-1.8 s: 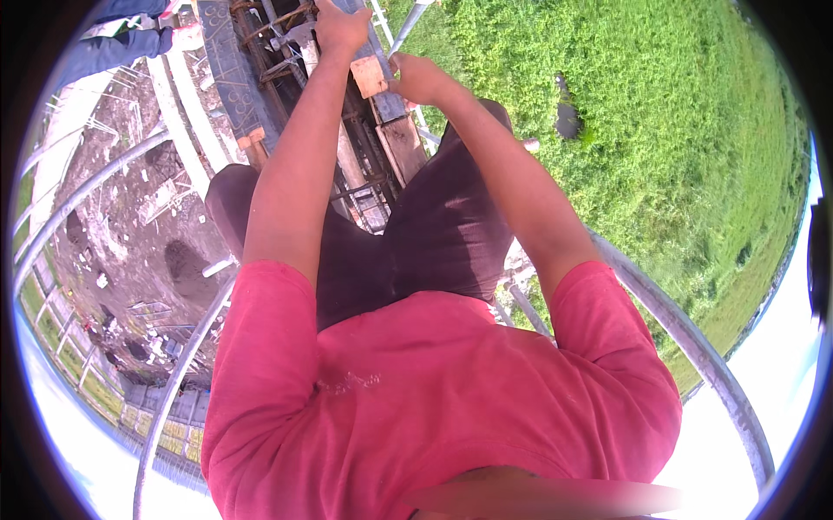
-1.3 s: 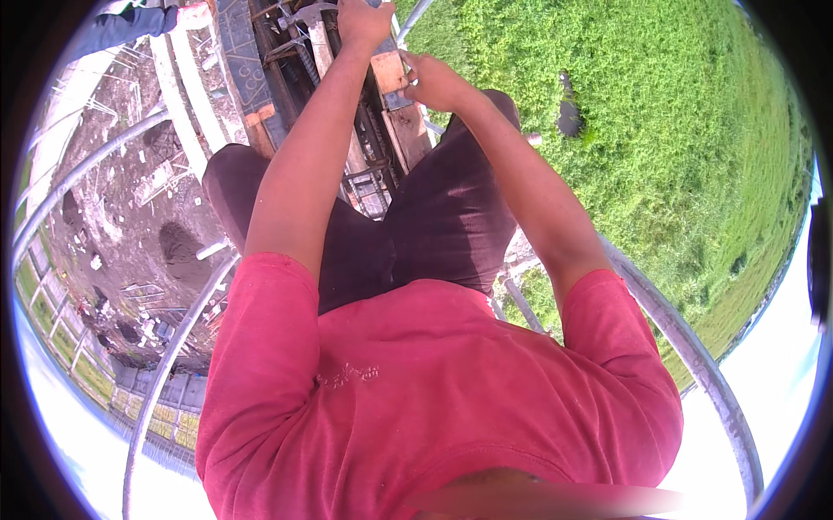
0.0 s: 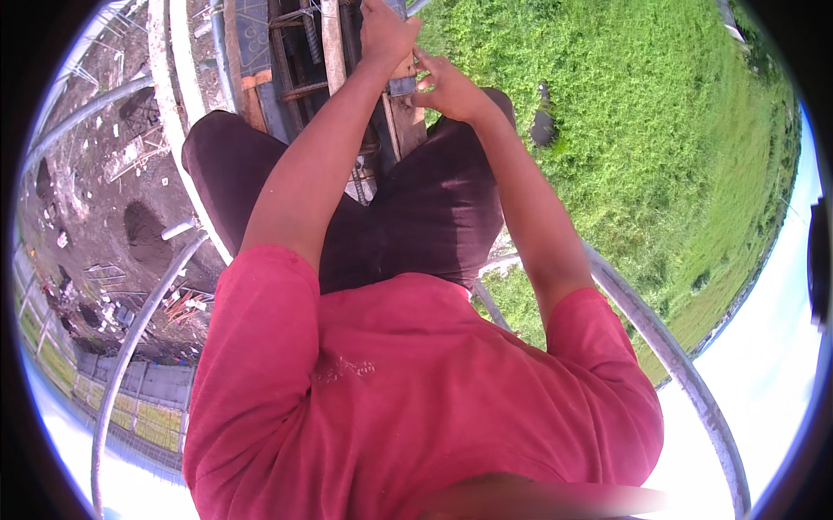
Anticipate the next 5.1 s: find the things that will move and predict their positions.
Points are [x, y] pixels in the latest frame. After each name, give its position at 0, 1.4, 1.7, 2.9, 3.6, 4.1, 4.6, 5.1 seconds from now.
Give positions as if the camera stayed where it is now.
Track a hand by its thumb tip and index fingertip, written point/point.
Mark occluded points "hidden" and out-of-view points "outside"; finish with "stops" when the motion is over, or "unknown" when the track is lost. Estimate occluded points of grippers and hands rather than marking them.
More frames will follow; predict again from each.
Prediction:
long grey-faced wooden plank with bare end: [397, 16] [398, 50] [398, 3] [393, 19] [400, 50] outside outside outside
left hand: [413, 20]/outside [403, 13]/outside [404, 17]/outside [405, 27]/[357, 7] [406, 25]/[382, 9] [421, 26]/[368, 20] [427, 30]/[376, 17] [420, 29]/[378, 18]
right hand: [407, 98]/[413, 45] [391, 94]/[413, 48] [381, 99]/[411, 48] [396, 84]/[409, 53] [400, 80]/[418, 59] [416, 41]/[435, 30] outside [389, 51]/[397, 36]

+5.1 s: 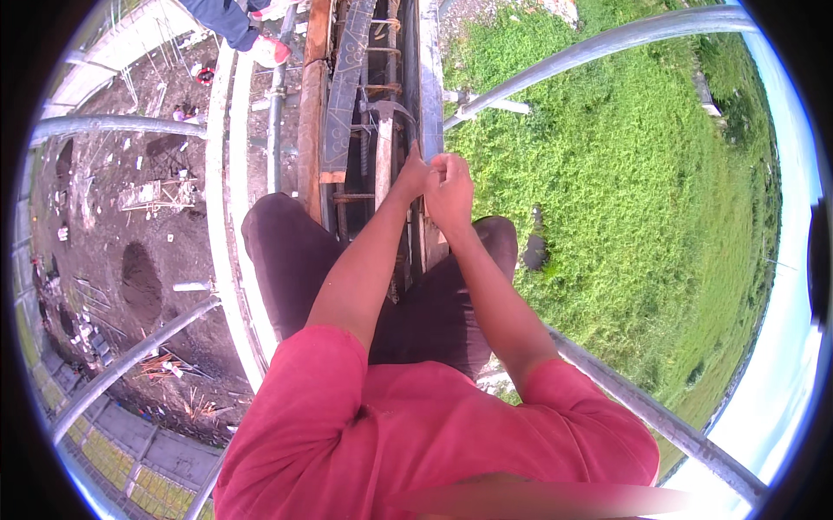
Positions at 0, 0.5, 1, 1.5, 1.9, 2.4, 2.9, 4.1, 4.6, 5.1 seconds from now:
claw hammer with wooden handle: [384, 153] [384, 153] [404, 193] [443, 250] [466, 242] [468, 209] [470, 207] [494, 181] [503, 180] [496, 178]
long grey-faced wooden plank with bare end: [431, 91] [435, 115] stops
left hand: [447, 160]/[412, 143] [431, 147]/[408, 147] [419, 145]/[389, 132] [421, 142]/[394, 144] [426, 143]/[398, 142] [397, 46]/[361, 44] [441, 84]/[437, 76] [441, 136]/[434, 130] [444, 148]/[431, 123] [452, 168]/[413, 156]
right hand: [427, 178]/[434, 165] [360, 220]/[382, 193] [384, 237]/[395, 214] [439, 305]/[435, 287] [470, 310]/[479, 277] [469, 271]/[487, 238] [472, 270]/[489, 239] [486, 220]/[494, 225] [498, 218]/[501, 228] [498, 216]/[503, 233]

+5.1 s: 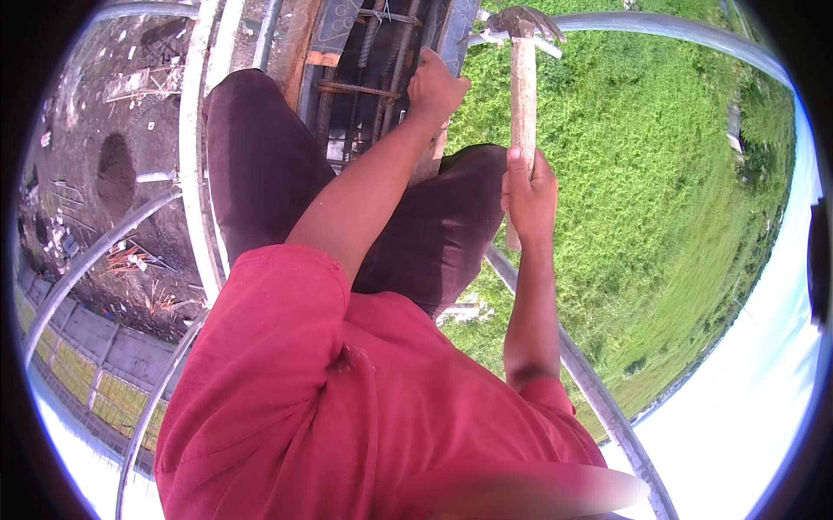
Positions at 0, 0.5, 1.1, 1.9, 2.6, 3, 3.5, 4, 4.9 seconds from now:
claw hammer with wooden handle: [523, 104] [523, 84] [525, 89] [698, 165] [574, 55] [540, 79] [526, 80] [545, 77] [509, 87]
right hand: [510, 147]/[509, 167] [518, 135]/[526, 133] [528, 131]/[534, 130] [573, 109]/[579, 120] [552, 99]/[556, 94] [533, 107]/[540, 103] [532, 117]/[538, 107] [533, 115]/[537, 109] [516, 126]/[522, 109]

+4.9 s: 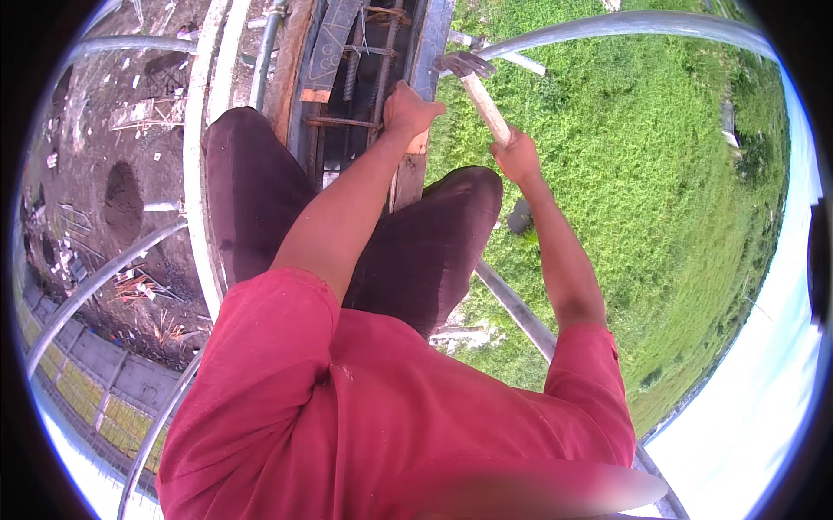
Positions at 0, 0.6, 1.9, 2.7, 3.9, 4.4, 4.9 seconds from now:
claw hammer with wooden handle: [485, 108] [481, 113] hidden [723, 22] [728, 51] [736, 28] outside
left hand: [444, 107]/[403, 84] [441, 110]/[405, 93] outside outside outside outside outside
right hand: [496, 146]/[501, 128] [486, 147]/[490, 138] [714, 11]/[737, 29] [713, 36]/[724, 32] [711, 46]/[731, 55] [714, 35]/[724, 41] [683, 24]/[700, 32]

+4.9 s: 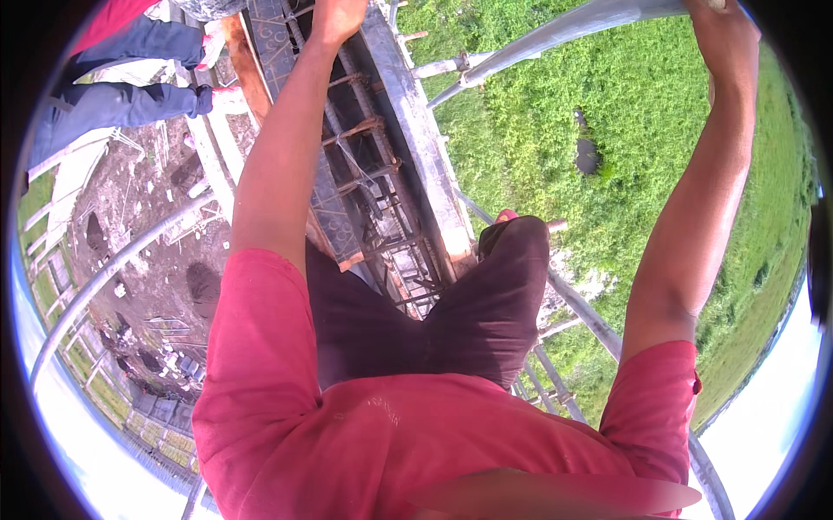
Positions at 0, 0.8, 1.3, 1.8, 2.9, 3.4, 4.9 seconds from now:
claw hammer with wooden handle: outside [437, 54] [429, 58] [457, 62] outside outside outside
left hand: outside [370, 23]/[369, 17] [373, 21]/[372, 20] [371, 27]/[369, 21] [414, 57]/[381, 59] [415, 59]/[377, 63] [431, 78]/[401, 90]
right hand: outside [430, 96]/[452, 92] [424, 83]/[450, 90] [444, 92]/[460, 98] [464, 7]/[482, 35] [468, 24]/[478, 34] [494, 24]/[502, 24]

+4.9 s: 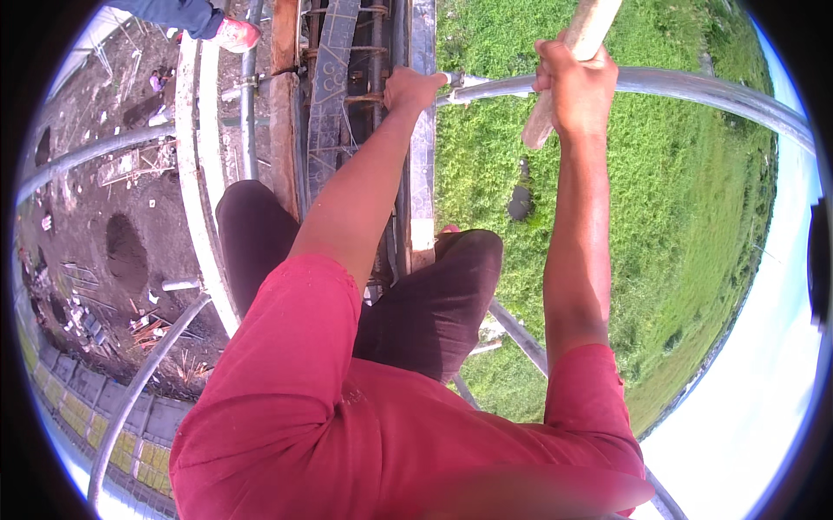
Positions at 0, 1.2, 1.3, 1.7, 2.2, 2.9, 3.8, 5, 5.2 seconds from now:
claw hammer with wooden handle: [588, 29] [725, 62] [705, 124] [570, 63] [493, 65] [460, 154] [264, 56] hidden hidden
left hand: [446, 79]/[409, 81] [443, 80]/[401, 75] [443, 83]/[401, 78] [443, 84]/[403, 78] [441, 81]/[400, 77] [399, 63]/[396, 69] outside outside outside
right hand: [548, 55]/[553, 57] [609, 17]/[623, 14] [543, 38]/[560, 25] [511, 56]/[512, 60] [464, 110]/[468, 106] [530, 108]/[565, 104] [764, 71]/[762, 78] unknown

